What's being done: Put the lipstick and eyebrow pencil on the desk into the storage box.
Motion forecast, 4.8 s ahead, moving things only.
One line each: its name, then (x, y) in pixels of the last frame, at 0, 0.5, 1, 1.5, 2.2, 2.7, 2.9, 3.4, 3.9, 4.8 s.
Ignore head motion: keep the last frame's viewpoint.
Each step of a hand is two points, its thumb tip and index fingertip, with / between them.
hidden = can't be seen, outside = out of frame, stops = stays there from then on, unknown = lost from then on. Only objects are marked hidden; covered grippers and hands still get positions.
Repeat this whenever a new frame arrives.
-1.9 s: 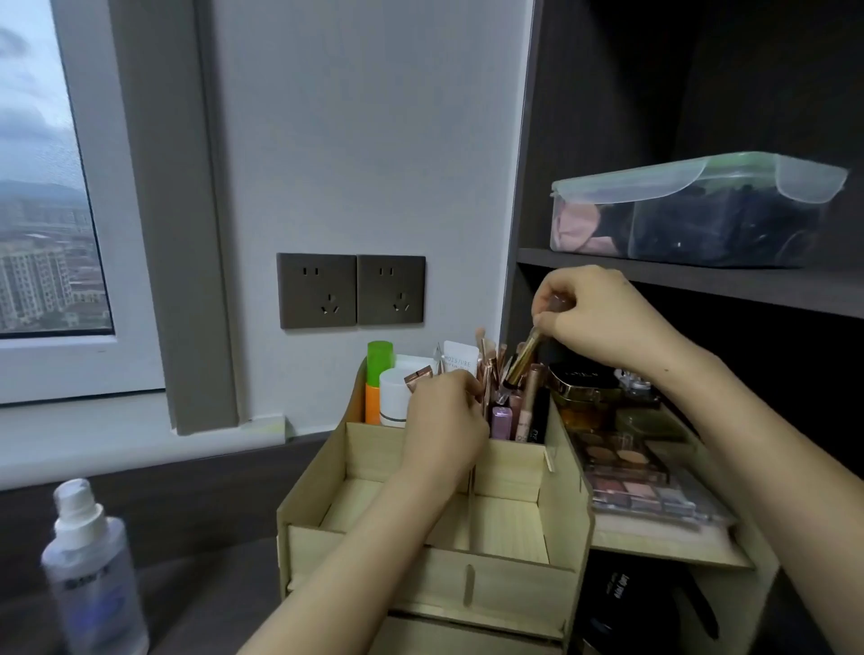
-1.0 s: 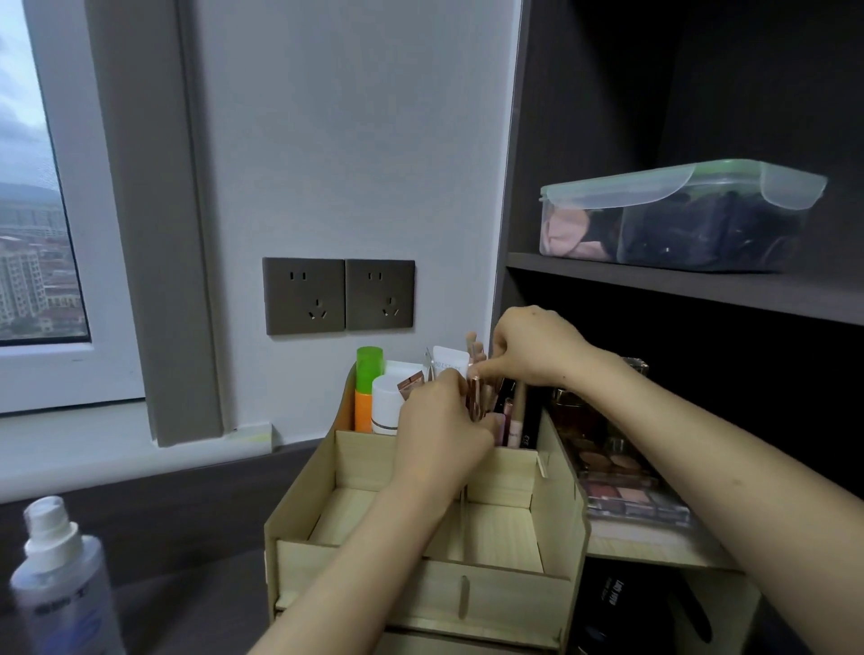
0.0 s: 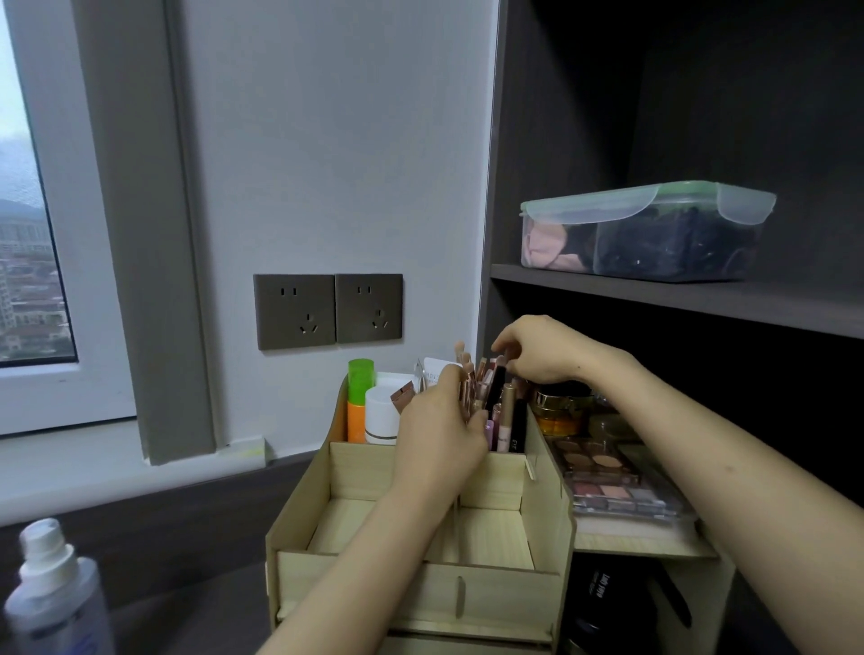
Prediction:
purple lipstick tube: (487, 434) (484, 431) (479, 426) (464, 384) (476, 490) (476, 481) stops
tan lipstick tube: hidden hidden hidden hidden hidden hidden hidden hidden (512, 361) (496, 475)
left hand: (479, 401)/(470, 378) (493, 423)/(479, 409) (487, 412)/(469, 413) (455, 347)/(442, 346) (478, 453)/(477, 444) (479, 450)/(474, 429) (482, 445)/(474, 433) (489, 436)/(475, 416) (482, 454)/(477, 430) (484, 463)/(479, 429)
right hand: (506, 361)/(488, 346) (500, 346)/(503, 347) (512, 352)/(501, 352) (544, 346)/(532, 353) (500, 388)/(508, 393) (503, 387)/(508, 387) (498, 369)/(502, 375) (489, 393)/(485, 383) (513, 314)/(516, 318) (496, 428)/(488, 428)

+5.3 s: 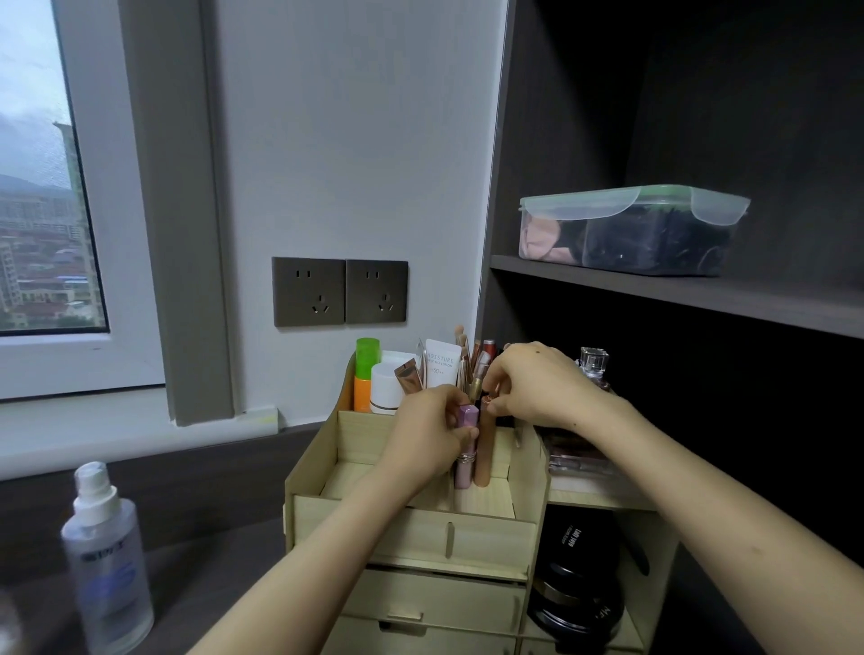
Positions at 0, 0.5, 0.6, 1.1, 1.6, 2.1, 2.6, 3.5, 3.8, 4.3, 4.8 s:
red lip gloss with pink cap: hidden (502, 380) (502, 376) (509, 325) (520, 390) (506, 428) (502, 438) (506, 445) (506, 445) (495, 498) (484, 442)
left hand: (473, 423)/(470, 402) (498, 412)/(483, 374) (494, 406)/(482, 376) (492, 404)/(490, 378) (489, 414)/(480, 380) (471, 408)/(473, 389) (471, 408)/(473, 391) (450, 392)/(461, 385) (448, 390)/(460, 382) (426, 396)/(445, 391) (422, 401)/(440, 398)
right hand: (485, 400)/(478, 391) (517, 353)/(517, 356) (496, 354)/(509, 364) (536, 262)/(536, 278) (517, 325)/(520, 334) (500, 379)/(504, 382) (506, 390)/(503, 385) (483, 354)/(482, 349) (483, 344)/(480, 343) (491, 521)/(471, 493) (475, 404)/(489, 409)

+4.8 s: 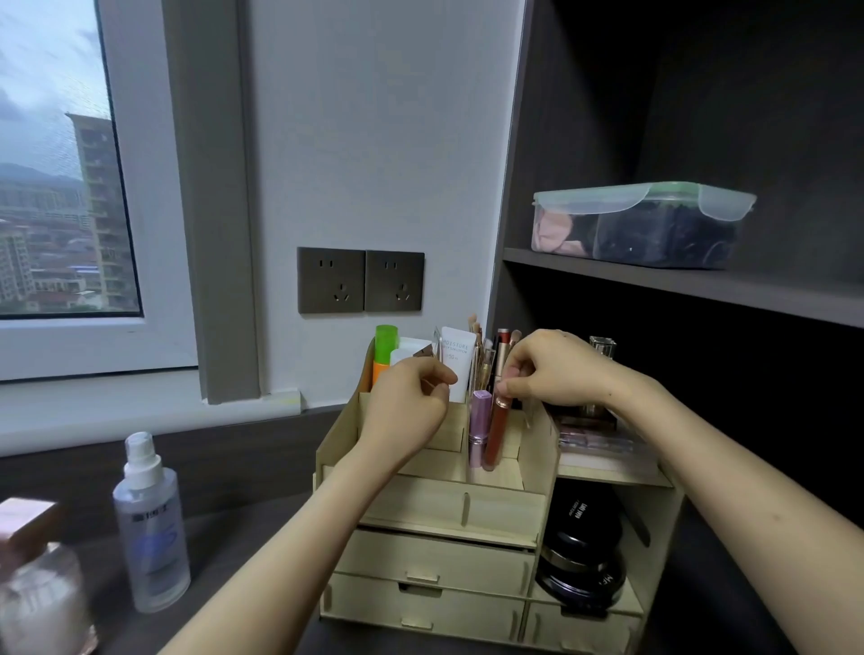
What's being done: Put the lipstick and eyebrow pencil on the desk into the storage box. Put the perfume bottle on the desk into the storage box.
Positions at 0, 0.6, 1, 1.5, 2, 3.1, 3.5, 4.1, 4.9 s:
clear spray bottle with white nozzle: (153, 528) (153, 528) (153, 528) (153, 528) (148, 530) (372, 390) (379, 316) stops
frosted perfume bottle with pink cap: (41, 594) (41, 594) (41, 594) (41, 594) (36, 591) (217, 410) (303, 370) (375, 416) (322, 438)
left hand: (439, 384)/(456, 381) (426, 380)/(441, 381) (369, 367)/(386, 364) outside (92, 582)/(31, 583) (285, 394)/(223, 382) (372, 354)/(306, 349) (379, 410)/(366, 386) (267, 449)/(261, 425)
right hand: (489, 387)/(502, 392) (494, 392)/(494, 377) (483, 360)/(474, 328) (149, 529)/(174, 477) (119, 513)/(169, 481) (349, 371)/(383, 350) (364, 330)/(373, 317) (387, 401)/(392, 401) (398, 406)/(404, 367)

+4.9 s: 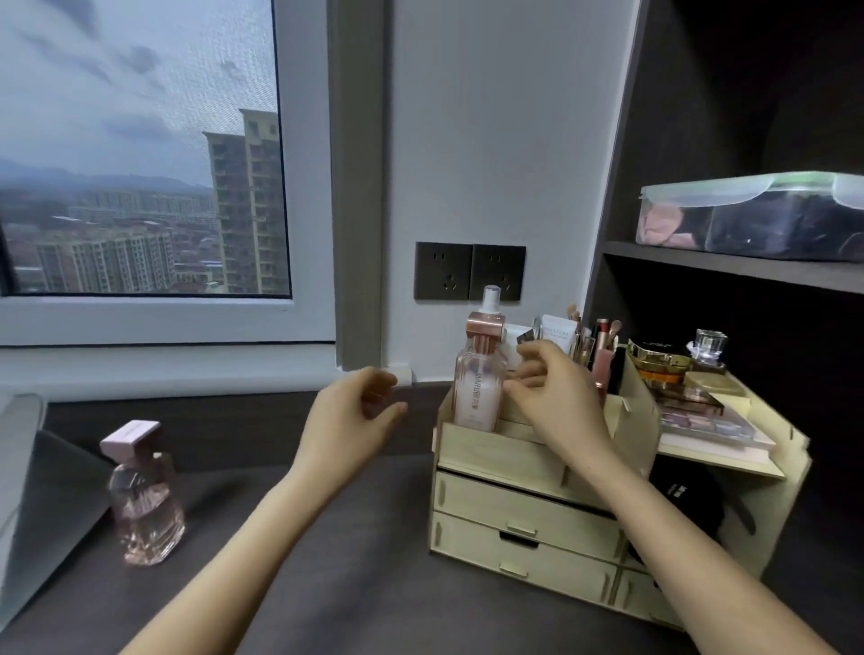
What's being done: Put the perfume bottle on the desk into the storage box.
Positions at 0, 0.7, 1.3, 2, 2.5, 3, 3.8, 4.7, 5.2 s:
red lip gloss with pink cap: (601, 375) (601, 375) (601, 375) (601, 375) (601, 375) (601, 375) (607, 401) (598, 400) (598, 394)
frosted perfume bottle with pink cap: (478, 382) (478, 382) (478, 382) (481, 380) (482, 378) (485, 379) hidden (535, 364) (535, 364)
clear perfume bottle with pink cap: (144, 500) (137, 498) (413, 392) (497, 364) (540, 381) (527, 383) (541, 371) stops
left hand: (402, 402)/(397, 383) (181, 498)/(137, 489) (426, 411)/(431, 352) (498, 377)/(492, 321) (488, 348)/(472, 320) (497, 343)/(488, 306) (516, 328)/(523, 322) (564, 356)/(573, 350) (539, 326)/(553, 322)
right hand: (506, 378)/(512, 345) (319, 503)/(309, 488) (417, 377)/(425, 325) (498, 355)/(511, 328) (532, 371)/(554, 367) (524, 373)/(539, 374) (588, 357)/(588, 348) (584, 355)/(585, 347) (589, 331)/(589, 306)

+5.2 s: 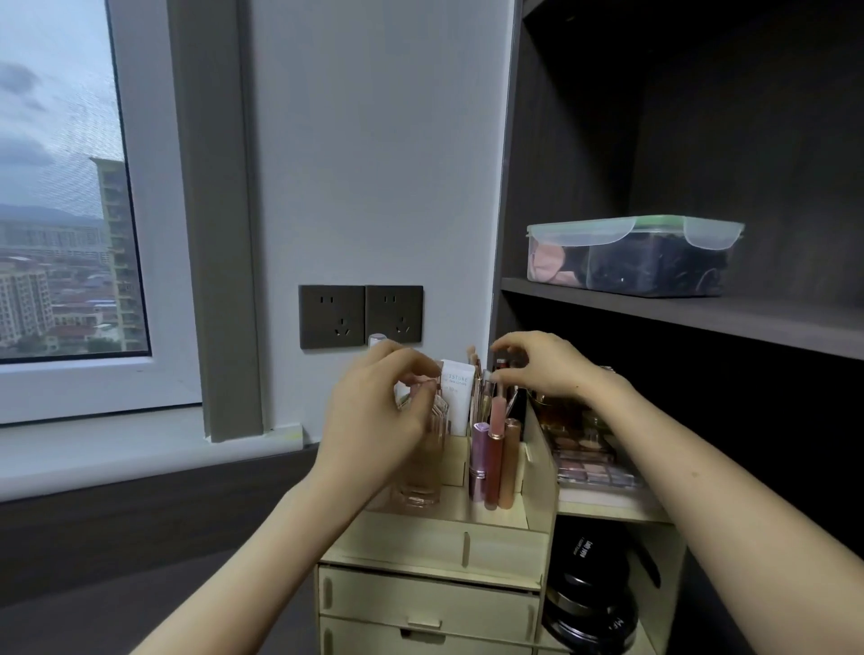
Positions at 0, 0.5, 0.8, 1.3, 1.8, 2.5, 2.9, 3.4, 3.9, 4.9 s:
left hand: (425, 381)/(438, 377) (419, 366)/(430, 363) (420, 369)/(429, 366) (391, 379)/(403, 377) (386, 381)/(396, 379) (383, 384)/(392, 382) (381, 386)/(389, 385) (382, 388)/(394, 385) (374, 386)/(385, 383) (366, 625)/(353, 564)
right hand: (488, 374)/(488, 346) (475, 350)/(470, 356) (486, 344)/(482, 353) (500, 416)/(514, 379) (469, 357)/(487, 352) (486, 350)/(494, 356) (501, 371)/(505, 363) (510, 396)/(499, 384) (504, 351)/(502, 351) outside/(489, 561)

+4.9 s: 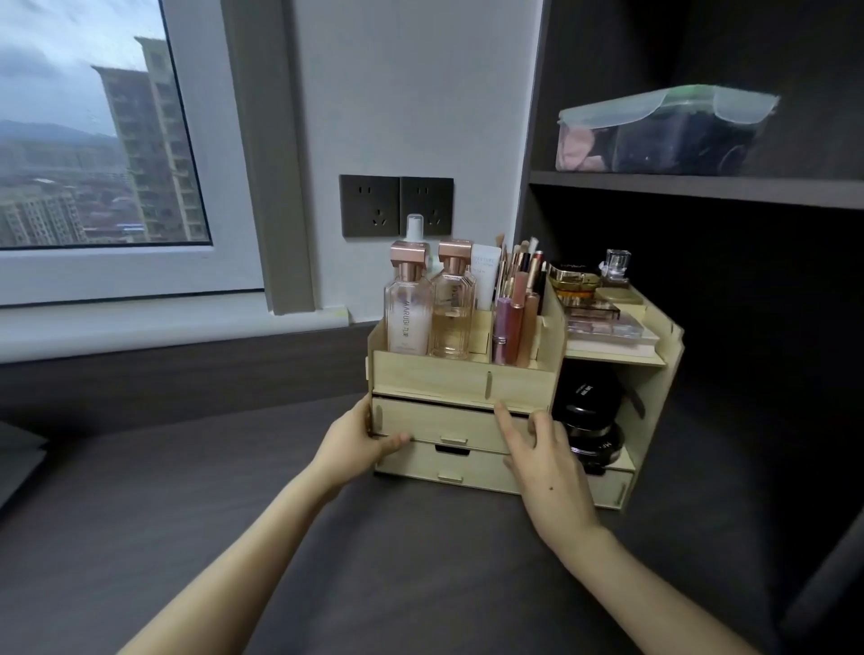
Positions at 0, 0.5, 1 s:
wooden cosmetics storage box: (513, 381) (525, 374) (542, 353)
left hand: (410, 438)/(397, 401) (397, 457)/(418, 403) (422, 454)/(436, 410)
right hand: (527, 475)/(506, 399) (545, 466)/(517, 395) (558, 433)/(547, 379)

